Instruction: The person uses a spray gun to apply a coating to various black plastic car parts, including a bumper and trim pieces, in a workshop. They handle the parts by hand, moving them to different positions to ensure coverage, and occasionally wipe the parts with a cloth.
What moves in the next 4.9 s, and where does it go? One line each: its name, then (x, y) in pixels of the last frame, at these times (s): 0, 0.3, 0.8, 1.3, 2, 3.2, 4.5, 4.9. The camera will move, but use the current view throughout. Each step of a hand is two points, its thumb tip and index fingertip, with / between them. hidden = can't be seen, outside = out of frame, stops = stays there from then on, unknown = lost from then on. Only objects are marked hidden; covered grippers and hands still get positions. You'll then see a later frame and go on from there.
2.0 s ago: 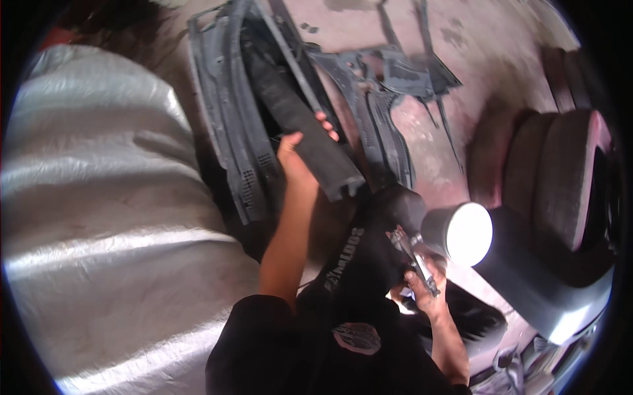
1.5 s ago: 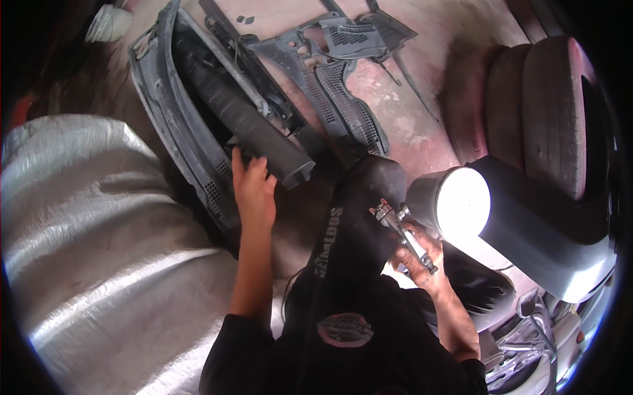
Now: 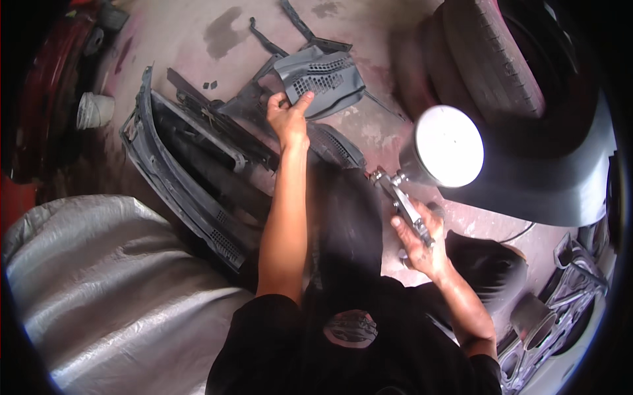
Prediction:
spray gun with white-lidded cup: (412, 172) (408, 156) (409, 172) (375, 167) (396, 136) hidden hidden hidden
small dark plastic vent cover: (320, 82) (324, 116) (330, 162) (304, 143) (313, 174) hidden hidden hidden
left hand: (306, 94)/(292, 95) (312, 136)/(308, 135) (324, 197)/(319, 181) (298, 163)/(300, 156) (304, 204)/(298, 191) unknown
right hand: (393, 223)/(400, 200) (390, 208)/(396, 188) (392, 221)/(398, 201) (375, 207)/(378, 181) (392, 158)/(396, 163) unknown

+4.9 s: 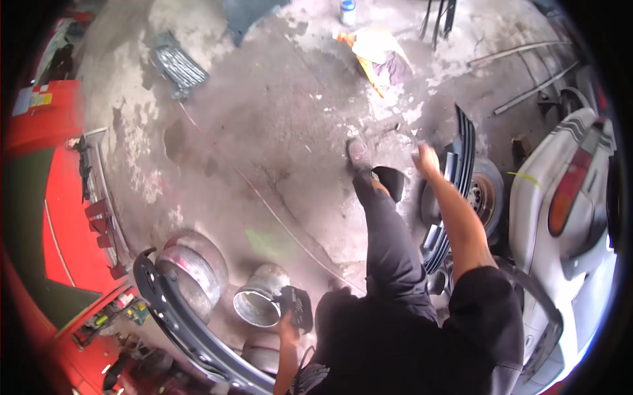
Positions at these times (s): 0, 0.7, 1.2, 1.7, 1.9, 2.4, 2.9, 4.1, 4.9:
small dark plastic vent cover: (296, 308) (294, 220) (260, 175) (208, 291) (189, 305) (160, 314) (124, 289) (84, 285) (79, 243)
white cloth: (372, 44) (374, 42) (231, 125) (185, 296) (157, 326) (130, 339) (115, 321) (78, 277) (58, 246)
left hand: (289, 312)/(292, 307) (282, 228)/(283, 227) (253, 161)/(250, 156) (206, 286)/(203, 269) (191, 311)/(182, 289) (151, 333)/(154, 299) (141, 320)/(139, 304) (92, 307)/(92, 301) (75, 252)/(77, 248)
right hand: (412, 158)/(414, 145) (376, 42)/(377, 38) (244, 133)/(236, 120) (210, 275)/(189, 265) (178, 304)/(155, 293) (147, 311)/(126, 309) (163, 319)/(135, 311) (98, 265)/(90, 272) (71, 239)/(67, 241)

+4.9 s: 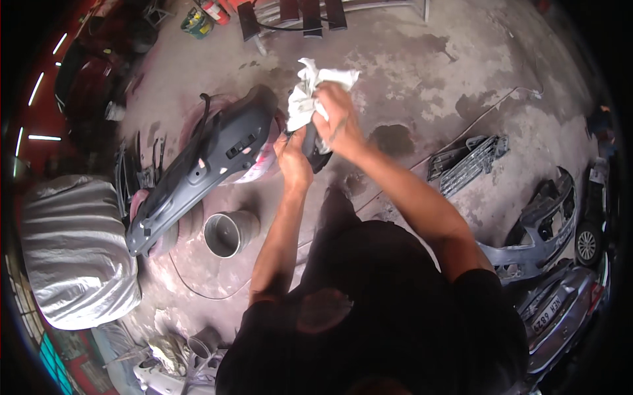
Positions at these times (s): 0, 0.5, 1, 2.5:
small dark plastic vent cover: (313, 140) (278, 48) (223, 21) (149, 57)
white cloth: (313, 91) (281, 19) (238, 14) (137, 66)
left hand: (297, 124)/(302, 114) (259, 44)/(264, 42) (213, 32)/(219, 27) (141, 61)/(142, 63)
right hand: (320, 110)/(318, 95) (282, 31)/(278, 21) (244, 28)/(234, 16) (142, 58)/(140, 61)

